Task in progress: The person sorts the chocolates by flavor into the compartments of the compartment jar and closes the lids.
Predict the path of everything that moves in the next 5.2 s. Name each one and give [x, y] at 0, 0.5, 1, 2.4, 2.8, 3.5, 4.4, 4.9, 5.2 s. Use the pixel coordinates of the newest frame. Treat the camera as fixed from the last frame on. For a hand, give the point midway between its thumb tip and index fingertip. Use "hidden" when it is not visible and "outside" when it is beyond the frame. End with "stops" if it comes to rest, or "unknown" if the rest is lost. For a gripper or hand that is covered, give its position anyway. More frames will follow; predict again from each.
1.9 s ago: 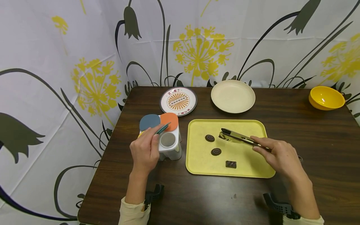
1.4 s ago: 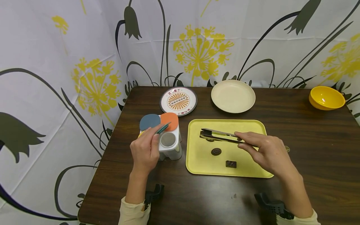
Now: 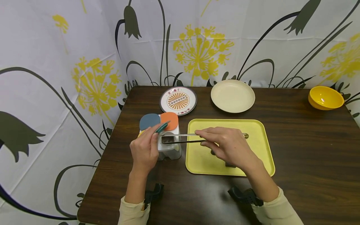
metal tongs: [201, 137] [201, 138] [201, 138] [251, 154] [259, 162] [261, 165] [260, 157] [251, 145] [237, 142]
rectangular chocolate: [230, 166] [230, 166] [230, 166] [230, 166] [230, 166] [230, 166] [229, 151] [218, 138] [217, 143]
right hand: [191, 139] [190, 138] [191, 139] [236, 153] [244, 161] [246, 164] [246, 156] [237, 145] [226, 143]

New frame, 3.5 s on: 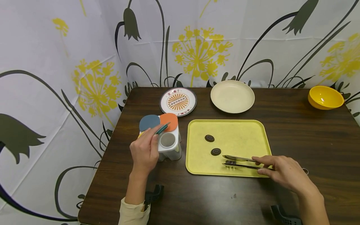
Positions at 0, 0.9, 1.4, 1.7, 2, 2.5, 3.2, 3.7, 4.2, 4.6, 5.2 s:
metal tongs: [261, 165] [260, 157] [251, 145] [237, 142] [243, 144] [247, 147] [246, 147] [246, 146] [245, 146] [244, 143] [224, 139]
rectangular chocolate: [231, 163] [228, 152] [217, 138] [216, 144] [216, 144] [216, 144] [217, 142] [217, 141] [217, 141] [212, 137] [189, 137]
right hand: [246, 164] [246, 157] [237, 145] [226, 143] [230, 144] [232, 146] [231, 146] [231, 145] [231, 145] [230, 143] [213, 140]

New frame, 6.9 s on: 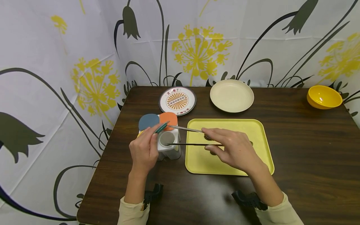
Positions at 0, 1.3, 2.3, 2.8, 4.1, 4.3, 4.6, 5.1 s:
metal tongs: [207, 138] [300, 152] [305, 156] [305, 156] stops
right hand: [197, 140] [290, 146] [296, 150] [297, 148] [196, 140] [183, 139] [167, 136] [162, 134]

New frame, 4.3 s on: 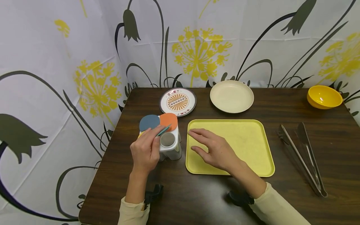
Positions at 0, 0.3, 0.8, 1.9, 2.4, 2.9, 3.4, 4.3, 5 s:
left hand: [155, 131] [155, 131] [155, 131] [155, 135] [156, 136] [156, 137] [156, 137] [152, 135] [158, 138]
right hand: [183, 140] [168, 136] [162, 135] [163, 146] [162, 146] [163, 145] [163, 146] [163, 146] [168, 131]

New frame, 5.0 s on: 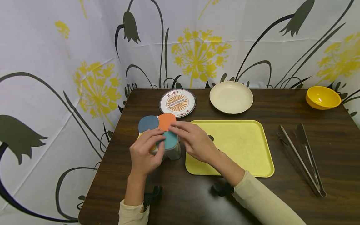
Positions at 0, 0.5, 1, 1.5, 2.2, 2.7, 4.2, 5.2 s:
left hand: [158, 139] [165, 142] [160, 145] [151, 144] [160, 142] [161, 144] [161, 144] [155, 138]
right hand: [168, 132] [170, 131] [171, 135] [165, 143] [163, 145] [162, 147] [162, 146] [165, 139]

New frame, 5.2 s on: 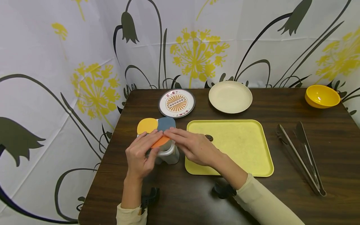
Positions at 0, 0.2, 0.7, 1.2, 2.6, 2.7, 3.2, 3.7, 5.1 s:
metal tongs: [304, 157] [304, 157] [304, 157] [304, 157] [303, 154] [303, 154] [306, 155] [284, 151] [243, 155]
right hand: [164, 139] [164, 140] [167, 142] [192, 139] [294, 147] [295, 147] [296, 146] [267, 146] [227, 153]

